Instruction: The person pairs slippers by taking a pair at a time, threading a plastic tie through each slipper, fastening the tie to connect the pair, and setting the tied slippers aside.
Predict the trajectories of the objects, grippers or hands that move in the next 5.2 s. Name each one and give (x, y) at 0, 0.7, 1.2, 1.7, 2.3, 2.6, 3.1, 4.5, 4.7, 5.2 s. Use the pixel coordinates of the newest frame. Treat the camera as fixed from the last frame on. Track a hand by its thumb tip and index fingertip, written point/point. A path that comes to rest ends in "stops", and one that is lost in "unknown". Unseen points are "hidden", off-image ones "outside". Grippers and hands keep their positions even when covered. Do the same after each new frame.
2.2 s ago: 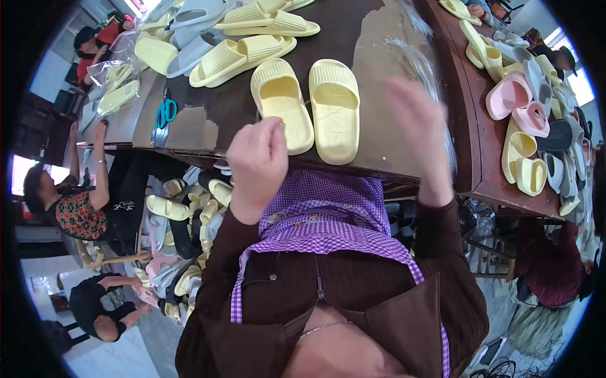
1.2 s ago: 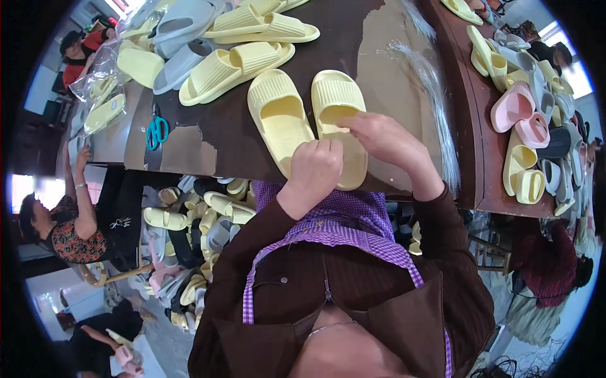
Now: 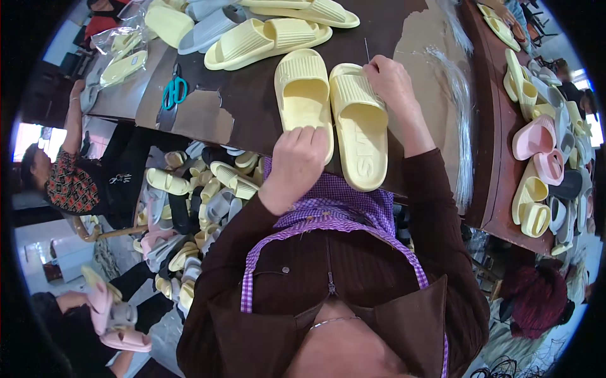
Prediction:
yellow slipper: (305, 102) (313, 118) (307, 116) (316, 98) (332, 103) (328, 110) (341, 111) stops
yellow slipper: (360, 126) (360, 126) (360, 126) (360, 121) (374, 132) (374, 133) (383, 132) (374, 134) stops
pink slipper: hidden (253, 96) (253, 96) (222, 117) (205, 99) (211, 102) stops
pink slipper: hidden (279, 78) (279, 78) (254, 98) (231, 70) (241, 72) stops
thin clear plastic tie: (366, 52) hidden hidden (353, 45) (391, 61) (393, 69) (400, 61) (386, 72) stops
left hand: (316, 144)/(316, 143) (318, 95)/(316, 89) (315, 93)/(313, 91) (323, 117)/(329, 103) (317, 54)/(320, 53) (394, 78)/(396, 73) (383, 63)/(386, 64) (382, 65)/(388, 71) stops
right hand: (369, 66)/(373, 67) (346, 55)/(345, 50) (312, 51)/(307, 50) (365, 51)/(362, 49) (400, 76)/(396, 72) (400, 73)/(396, 69) (407, 71)/(403, 66) (396, 81)/(394, 78) stops

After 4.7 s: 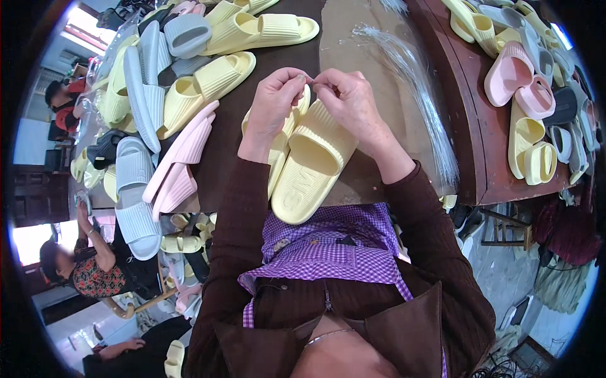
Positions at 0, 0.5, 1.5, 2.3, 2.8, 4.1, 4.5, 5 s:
yellow slipper: (279, 146) (279, 148) (271, 143) (378, 20) hidden hidden hidden hidden
yellow slipper: (313, 159) (313, 159) (313, 162) (412, 90) hidden hidden hidden hidden
pink slipper: (176, 181) (176, 181) (176, 181) (176, 181) (176, 181) (202, 170) (213, 189) (254, 152)
pink slipper: (187, 146) (187, 146) (187, 146) (187, 146) (187, 146) (243, 119) (373, 112) (317, 155)
left hand: (302, 80)/(309, 80) (304, 80)/(310, 79) (261, 84)/(259, 75) (239, 145)/(241, 136) (231, 157)/(227, 147) (166, 196)/(166, 187) (152, 154)/(155, 141) (231, 113)/(227, 101)
right hand: (321, 89)/(319, 87) (322, 89)/(319, 87) (334, 83)/(334, 75) (419, 29)/(421, 25) (541, 40)/(540, 35) (285, 63)/(283, 60) (398, 28)/(389, 24) (378, 51)/(381, 46)

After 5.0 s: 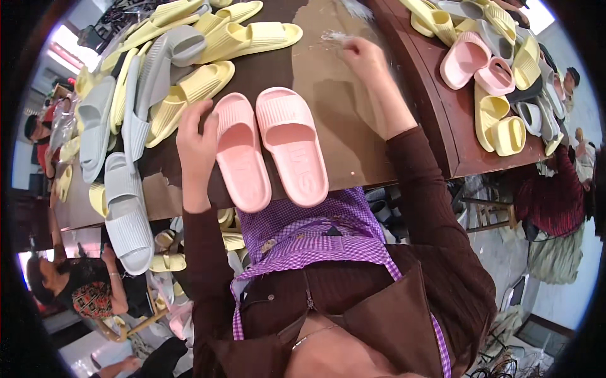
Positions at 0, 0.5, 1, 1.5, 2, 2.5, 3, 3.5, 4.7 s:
thin clear plastic tie: hidden hidden hidden (346, 67) (357, 94) (238, 90) (230, 130) (218, 195) (270, 79)
bundle of clear plastic ties: (365, 61) (360, 57) (373, 60) (368, 64) (379, 54) (375, 50) (383, 81) stops
left hand: (213, 114)/(209, 103) (302, 111)/(299, 98) (365, 57)/(364, 46) (338, 65)/(335, 64) (321, 66)/(319, 64) (209, 79)/(209, 78) (209, 160)/(206, 157) (225, 210)/(224, 206) (261, 167)/(259, 170)
right hand: (343, 51)/(345, 48) (361, 65)/(362, 60) (370, 55)/(368, 50) (352, 75)/(350, 71) (367, 64)/(368, 59) (370, 66)/(370, 56) (359, 64)/(356, 51) (310, 171)/(302, 163) (314, 110)/(299, 110)

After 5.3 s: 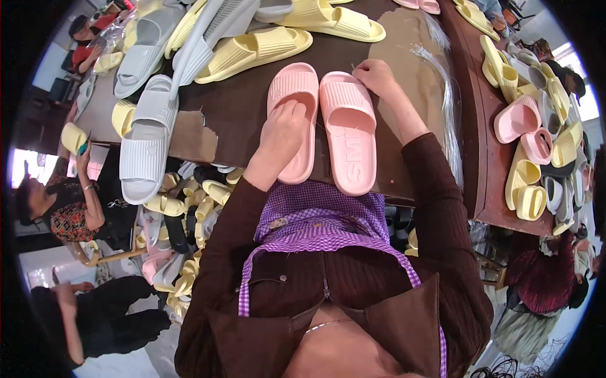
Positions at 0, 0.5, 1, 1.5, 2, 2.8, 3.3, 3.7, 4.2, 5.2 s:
pink slipper: (293, 113) (294, 116) (294, 117) (298, 124) (307, 127) (311, 125) (310, 127) (310, 127) (299, 121) (540, 52)
pink slipper: (348, 132) (348, 132) (348, 132) (346, 127) (347, 136) (346, 141) (344, 142) (343, 143) (346, 135) (559, 52)
thin clear plastic tie: (354, 66) (313, 54) (321, 58) (330, 62) (349, 63) (342, 66) (341, 67) (343, 70) hidden hidden
left hand: (299, 118)/(301, 115) (307, 104)/(306, 100) (306, 105)/(309, 94) (310, 76)/(312, 64) (337, 69)/(336, 67) (334, 65)/(335, 64) (335, 65)/(336, 65) (339, 70)/(339, 69) (296, 67)/(291, 59) (280, 107)/(279, 94)
right hand: (354, 70)/(357, 71) (320, 64)/(315, 58) (310, 66)/(304, 62) (340, 56)/(339, 51) (361, 62)/(359, 58) (352, 73)/(350, 71) (351, 74)/(349, 72) (351, 75)/(350, 73) (374, 74)/(376, 65) (562, 76)/(561, 80)

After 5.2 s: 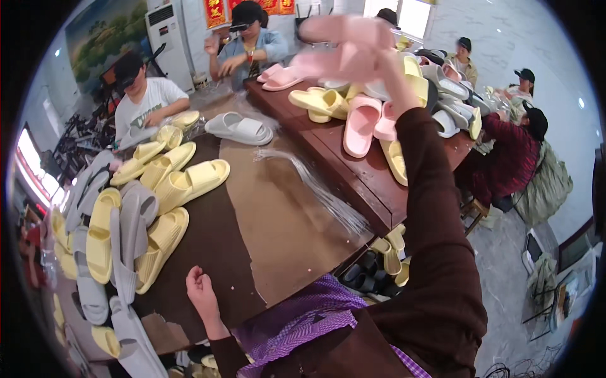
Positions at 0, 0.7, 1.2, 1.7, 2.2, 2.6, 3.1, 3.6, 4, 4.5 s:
gray slipper: (142, 359) (142, 359) (146, 360) (188, 353) (215, 287) (176, 304) (214, 268) stops
gray slipper: (126, 323) (126, 323) (130, 320) (205, 296) (249, 237) (298, 214) (251, 238) stops
bundle of clear plastic ties: (320, 191) (320, 191) (320, 191) (320, 191) (320, 191) (320, 191) (320, 191) (311, 180) (270, 197) (280, 198)
left hand: (204, 273)/(197, 264) (143, 334)/(126, 334) outside outside/(160, 370) (197, 308)/(187, 298) (136, 324)/(127, 314) (165, 226)/(158, 219) (198, 248)/(191, 240) (273, 214)/(273, 200) (265, 215)/(266, 212)
right hand: (366, 50)/(369, 53) (277, 257)/(262, 254) (263, 261)/(252, 258) (233, 278)/(219, 268) (268, 207)/(264, 214) (318, 159)/(313, 159) (252, 172)/(253, 164) (312, 166)/(313, 164) (282, 205)/(280, 200) (285, 193)/(285, 189)

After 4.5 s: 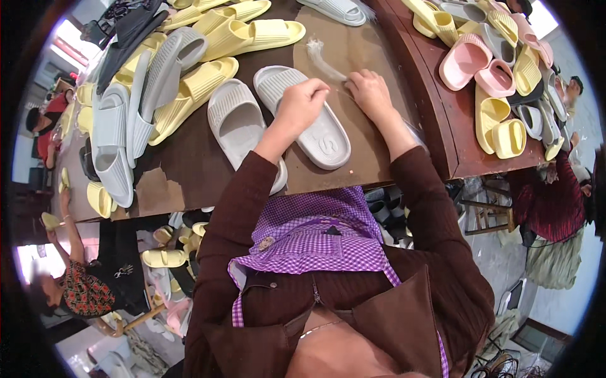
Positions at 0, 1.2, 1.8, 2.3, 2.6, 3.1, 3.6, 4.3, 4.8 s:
gray slipper: (241, 129) (241, 129) (241, 129) (241, 129) (241, 129) (245, 137) (248, 135) (245, 142) (258, 151)
gray slipper: (308, 123) (308, 123) (308, 123) (308, 123) (308, 123) (308, 123) (308, 123) (308, 123) (308, 142)
thin clear plastic tie: (335, 89) (293, 175) (293, 178) (284, 124) (286, 79) (278, 64) (240, 57) (246, 48) (275, 69)
bundle of clear plastic ties: (348, 81) (335, 96) stops
left hand: (323, 92)/(325, 90) (274, 189)/(273, 182) (277, 196)/(276, 189) (275, 148)/(273, 146) (257, 135)/(256, 134) (254, 120)/(254, 117) (254, 116)/(255, 111) (251, 123)/(253, 111) (277, 83)/(277, 76)
right hand: (351, 81)/(353, 78) (316, 159)/(309, 152) (318, 166)/(314, 164) (299, 115)/(296, 111) (302, 76)/(294, 76) (285, 61)/(290, 64) (252, 58)/(251, 56) (259, 57)/(259, 54) (277, 70)/(275, 67)

